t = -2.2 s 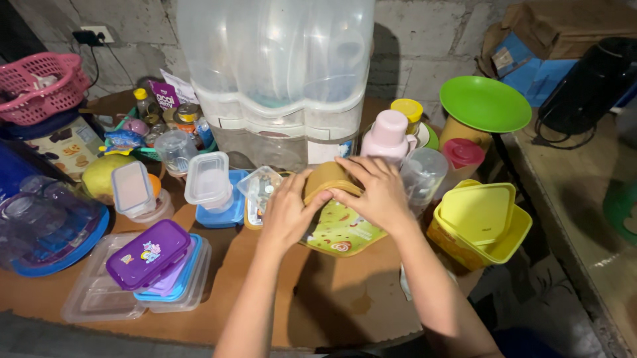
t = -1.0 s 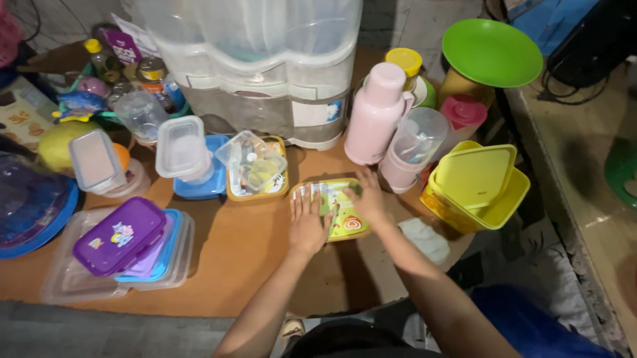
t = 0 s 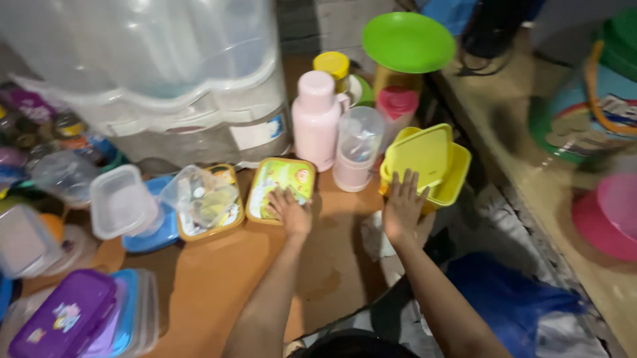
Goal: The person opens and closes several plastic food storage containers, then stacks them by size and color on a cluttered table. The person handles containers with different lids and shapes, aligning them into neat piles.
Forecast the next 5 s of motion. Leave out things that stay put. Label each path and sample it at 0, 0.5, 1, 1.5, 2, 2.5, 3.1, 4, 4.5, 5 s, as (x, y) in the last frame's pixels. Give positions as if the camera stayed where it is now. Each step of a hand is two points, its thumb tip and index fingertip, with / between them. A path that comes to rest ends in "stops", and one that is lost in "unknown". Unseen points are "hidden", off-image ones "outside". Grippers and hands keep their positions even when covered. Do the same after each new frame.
yellow square tub: (428, 179) (421, 188) (363, 243) (249, 280) (245, 286) (256, 306) hidden hidden hidden hidden
yellow square lid: (421, 158) (421, 166) (360, 221) (228, 274) (195, 254) (226, 274) (235, 276) (243, 267) stops
left hand: (309, 202)/(286, 188) (372, 179)/(360, 165) (344, 216)/(326, 206) (212, 265)/(212, 268) (148, 269)/(140, 260) (183, 297)/(179, 294) (193, 292)/(193, 299) (191, 246)/(189, 253) (213, 231)/(212, 233) (216, 231)/(216, 228)
right hand: (392, 197)/(398, 173) (420, 214)/(415, 205) (365, 288)/(357, 271) (266, 308)/(251, 306) (253, 234)/(250, 224) (262, 233)/(261, 221) (267, 236)/(267, 225) (246, 212)/(259, 217) (222, 227)/(228, 225) (223, 228)/(224, 227)

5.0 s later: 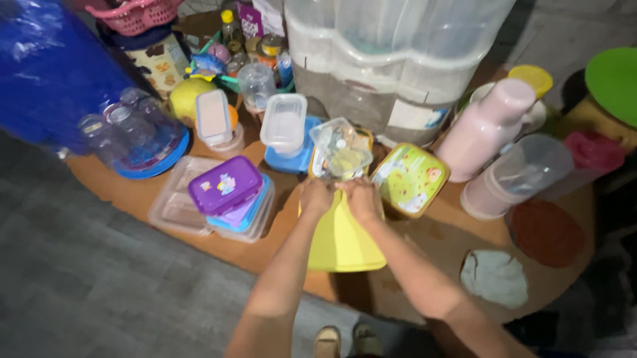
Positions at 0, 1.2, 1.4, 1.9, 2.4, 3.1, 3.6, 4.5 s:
yellow square tub: hidden hidden hidden hidden hidden (453, 295) (472, 293) (495, 294)
yellow square lid: (341, 231) (342, 283) (352, 281) (348, 285) (368, 309) (527, 311) (613, 324) outside
white cloth: (494, 277) (494, 277) (494, 277) (494, 277) (504, 279) (528, 283) (553, 288) outside
left hand: (335, 184)/(335, 181) (382, 262)/(376, 229) (394, 274)/(386, 240) (326, 271)/(311, 250) (337, 260)/(328, 237) (427, 227)/(424, 222) (429, 227)/(424, 222) (445, 225)/(428, 208)
right hand: (342, 185)/(342, 185) (388, 200)/(386, 205) (384, 198)/(381, 191) (393, 226)/(398, 228) (454, 259)/(468, 252) (520, 264)/(519, 266) (511, 279)/(505, 269) (540, 241)/(544, 230)

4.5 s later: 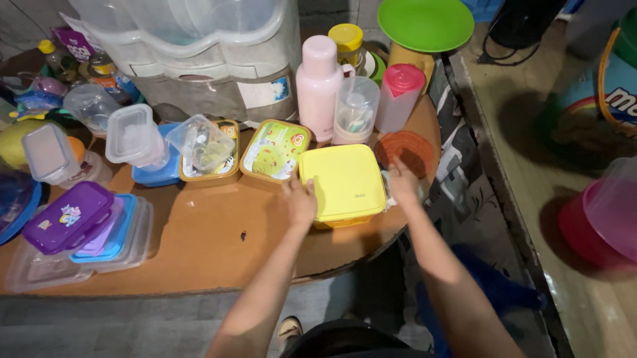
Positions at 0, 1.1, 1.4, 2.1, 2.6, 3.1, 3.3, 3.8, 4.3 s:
gold ice cream tub with green printed lid: (276, 151) (276, 154) (275, 140) (307, 159) (314, 173) (325, 180) (338, 168) (320, 179) (289, 139)
yellow square tub: (345, 220) (329, 227) (329, 227) (329, 227) (329, 227) (329, 227) (329, 227) (329, 227) (288, 185)
yellow square lid: (342, 182) (321, 258) (321, 258) (321, 258) (321, 258) (321, 258) (321, 258) (321, 258) (272, 179)
left hand: (309, 181)/(294, 172) (281, 175)/(281, 183) (271, 160)/(275, 167) (255, 150)/(261, 157) (268, 143)/(283, 157) (279, 156)/(288, 159) (289, 141)/(295, 138) (285, 183)/(273, 176) (252, 147)/(250, 134)
right hand: (390, 167)/(393, 158) (345, 180)/(351, 161) (343, 181)/(349, 163) (366, 110)/(340, 125) (340, 157)/(333, 160) (371, 159)/(366, 155) (381, 156)/(377, 153) (356, 168)/(352, 164) (322, 140)/(323, 134)

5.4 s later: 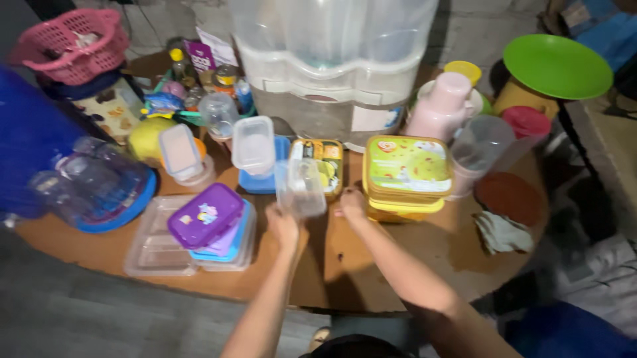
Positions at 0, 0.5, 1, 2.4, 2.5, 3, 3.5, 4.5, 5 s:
gold ice cream tub with green printed lid: (408, 168) (408, 168) (408, 168) (408, 168) (408, 168) (408, 168) (408, 168) (408, 168) (398, 186)
gold avocado ice cream tub: (317, 165) (313, 167) (318, 153) (399, 168) (402, 173) (403, 174) (399, 139) (410, 148) (403, 145)
clear rectangular container with white dot: (300, 188) (296, 232) (291, 228) stops
left hand: (282, 205)/(279, 206) (290, 259)/(274, 250) (285, 196)/(272, 189) (352, 125)/(366, 137) (359, 126)/(369, 140) (370, 128)/(374, 137) (356, 133)/(358, 138) (368, 148)/(369, 157) (353, 177)/(358, 181)
right hand: (343, 190)/(343, 187) (330, 180)/(336, 183) (352, 151)/(365, 155) (450, 147)/(429, 153) (455, 139)/(429, 148) (450, 130)/(434, 134) (451, 140)/(445, 134) (457, 149)/(439, 160) (448, 176)/(431, 179)

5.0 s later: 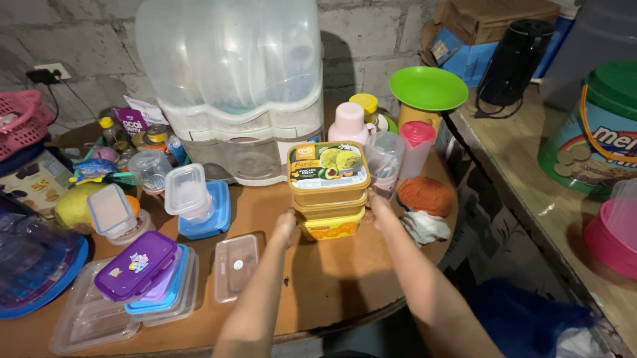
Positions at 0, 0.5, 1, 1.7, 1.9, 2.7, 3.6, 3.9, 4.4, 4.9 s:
small clear lidded container: (185, 189) (185, 189) (185, 189) (185, 189) (185, 189) (185, 189) (255, 199) (252, 204) (255, 219) (255, 219)
small round container with lilac lid: (197, 211) (197, 211) (197, 211) (197, 211) (197, 211) (197, 211) (205, 205) (224, 193) (247, 195) (251, 198)
left hand: (291, 206)/(298, 210) (274, 189)/(280, 187) (291, 183)/(289, 180) (292, 182)/(286, 183) (281, 184)/(277, 181) (172, 184)/(158, 189) (207, 200)/(198, 202) (219, 196)/(217, 197) (238, 192)/(233, 196) (173, 201)/(176, 209)
right hand: (370, 187)/(358, 193) (370, 170)/(364, 178) (359, 168)/(355, 167) (363, 164)/(361, 165) (357, 157)/(369, 149) (204, 183)/(215, 181) (267, 202)/(275, 198) (261, 195)/(271, 193) (251, 189)/(257, 181) (186, 211)/(192, 212)

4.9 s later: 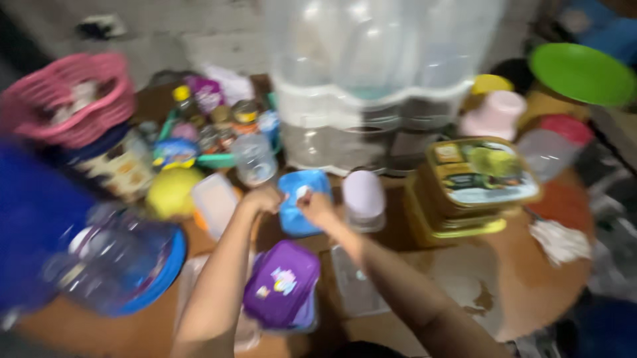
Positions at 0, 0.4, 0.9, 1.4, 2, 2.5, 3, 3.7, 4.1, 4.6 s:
clear compartment tray: (199, 298) (199, 298) (221, 291) (144, 228) (455, 274) (474, 304) (478, 301) (490, 297) (485, 294) (482, 300)
clear square tray lid: (199, 296) (199, 296) (220, 289) (140, 225) (426, 246) (497, 296) (499, 307) (491, 295) (486, 292) (483, 298)
left hand: (282, 189)/(282, 198) (183, 254)/(172, 263) (195, 288)/(178, 290) (96, 279)/(84, 271) (406, 257)/(392, 241) (503, 327)/(496, 295) (522, 331)/(501, 301) (458, 287)/(446, 270) (455, 283)/(448, 272) (445, 252)/(443, 254)
right hand: (297, 201)/(301, 202) (195, 251)/(196, 247) (204, 258)/(202, 253) (220, 216)/(225, 194) (501, 262)/(481, 243) (521, 309)/(502, 310) (534, 300)/(516, 296) (533, 305)/(525, 294) (528, 302)/(524, 292) (527, 282)/(523, 287)

